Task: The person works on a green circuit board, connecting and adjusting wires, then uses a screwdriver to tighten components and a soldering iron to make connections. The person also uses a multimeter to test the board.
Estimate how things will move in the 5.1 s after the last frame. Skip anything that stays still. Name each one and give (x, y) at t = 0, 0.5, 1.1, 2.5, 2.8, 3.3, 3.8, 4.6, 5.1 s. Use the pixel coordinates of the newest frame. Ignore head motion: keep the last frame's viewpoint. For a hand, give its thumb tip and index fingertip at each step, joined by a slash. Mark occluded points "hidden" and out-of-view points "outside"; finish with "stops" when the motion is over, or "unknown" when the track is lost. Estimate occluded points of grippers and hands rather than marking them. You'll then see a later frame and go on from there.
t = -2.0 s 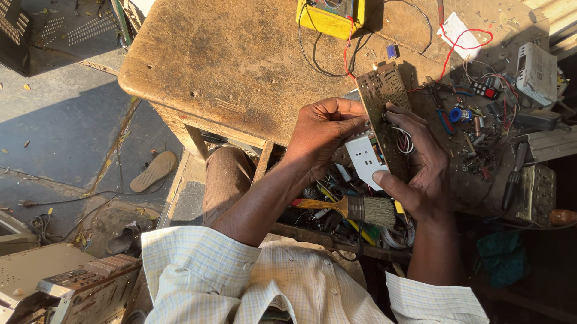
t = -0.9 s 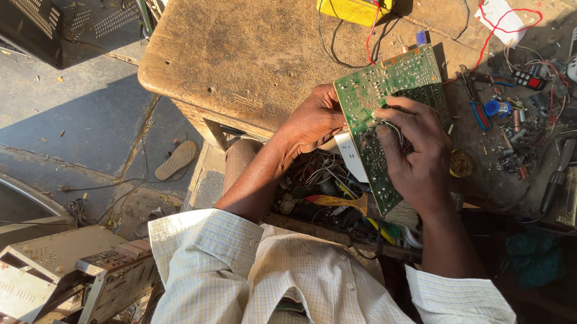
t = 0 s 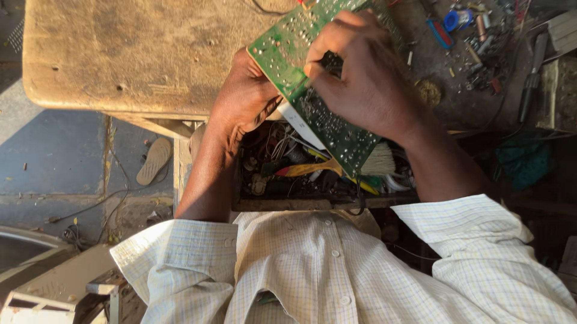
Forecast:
green circuit board: (326, 81) (338, 114) (358, 87) (346, 66) stops
long screwdriver with green handle: (374, 183) (374, 183) (390, 183) hidden (455, 9) outside outside outside outside
left hand: (301, 78)/(302, 63) (291, 76)/(282, 91) (306, 76)/(309, 74) (311, 78)/(314, 42) (313, 78)/(316, 48) stops

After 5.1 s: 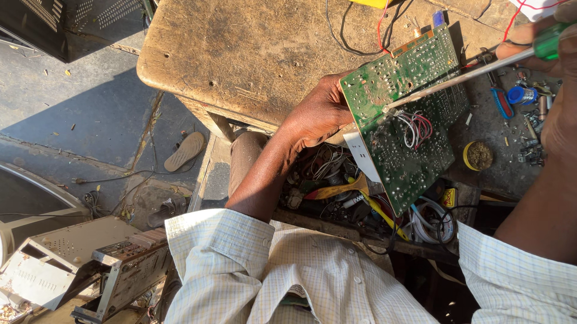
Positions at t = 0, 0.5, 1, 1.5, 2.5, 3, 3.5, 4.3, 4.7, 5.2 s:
long screwdriver with green handle: (514, 59) (505, 61) (505, 74) (504, 81) (500, 78) (496, 78) (492, 76) stops
left hand: (372, 117)/(382, 89) (372, 121)/(381, 93) (370, 121)/(380, 93) (369, 124)/(379, 95) stops
right hand: (562, 63)/(535, 44) (540, 57)/(519, 55) (552, 67)/(509, 61) (522, 92)/(525, 65) (537, 72)/(524, 61) (534, 70)/(520, 64) (536, 76)/(521, 59) (549, 78)/(529, 61) (545, 66)/(522, 60) (545, 73)/(529, 63)

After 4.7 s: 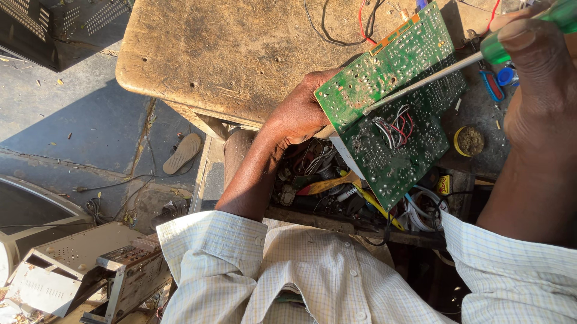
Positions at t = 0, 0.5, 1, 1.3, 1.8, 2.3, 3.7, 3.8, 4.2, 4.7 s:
long screwdriver with green handle: (478, 57) (478, 55) (525, 62) (434, 102) (411, 108) (402, 104) (504, 89) (513, 88) (501, 90) (495, 91)
right hand: (528, 46)/(506, 40) (529, 52)/(514, 43) (499, 86)/(510, 54) (395, 126)/(418, 90) (387, 123)/(390, 101) (397, 106)/(379, 95) unknown

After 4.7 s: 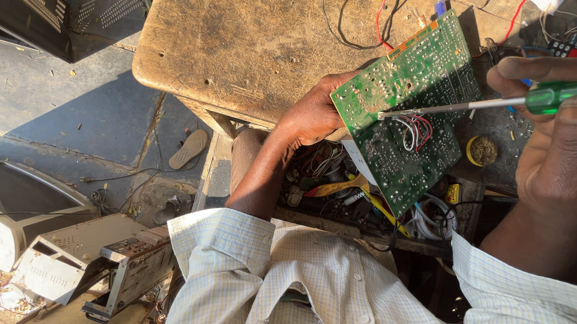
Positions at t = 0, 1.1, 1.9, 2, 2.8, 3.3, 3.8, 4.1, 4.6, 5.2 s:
long screwdriver with green handle: (514, 102) (496, 82) (492, 79) (494, 82) (494, 87) (490, 82) (492, 80) (493, 80) stops
right hand: (573, 106)/(527, 96) (535, 74)/(519, 70) (534, 72)/(514, 69) (538, 70)/(522, 70) (544, 78)/(531, 61) (542, 79)/(542, 60) (542, 79)/(536, 59) (532, 79)/(536, 58) (538, 82)/(561, 46) (532, 90)/(555, 51)

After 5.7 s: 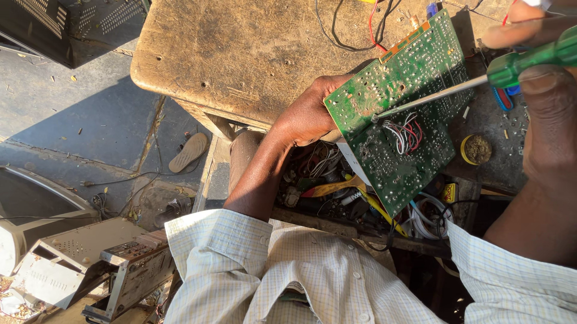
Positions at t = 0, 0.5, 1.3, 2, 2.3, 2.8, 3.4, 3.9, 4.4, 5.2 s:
long screwdriver with green handle: (484, 79) (485, 88) (483, 79) (480, 86) (485, 80) (489, 85) (436, 113) (415, 121) (409, 120) (419, 121)
right hand: (533, 81)/(519, 62) (532, 71)/(530, 49) (534, 72)/(522, 57) (519, 87)/(539, 64) (527, 74)/(522, 63) (524, 77)/(543, 46) (400, 125)/(408, 101) (396, 134)/(393, 112) (397, 130)/(385, 112) (407, 129)/(390, 107)

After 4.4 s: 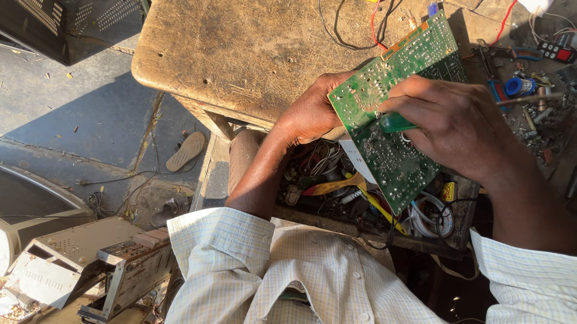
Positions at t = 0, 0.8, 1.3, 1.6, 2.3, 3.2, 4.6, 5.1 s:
green circuit board: (399, 104) (399, 105) (400, 105) (397, 105) (401, 103) (405, 97) stops
long screwdriver with green handle: (410, 119) (420, 119) (411, 119) (412, 111) (402, 118) (424, 192) (501, 130) (486, 133)
left hand: (366, 118)/(375, 93) (362, 118)/(372, 91) (361, 116)/(372, 92) (331, 68)/(357, 73) (365, 119)/(376, 61) (368, 119)/(354, 74) (383, 121)/(360, 73) (382, 121)/(361, 73)
right hand: (398, 129)/(387, 110) (408, 128)/(391, 106) (403, 126)/(389, 105) (401, 117)/(397, 98) (386, 117)/(392, 99) (407, 182)/(410, 162) (554, 140)/(525, 133) (530, 138)/(508, 133)

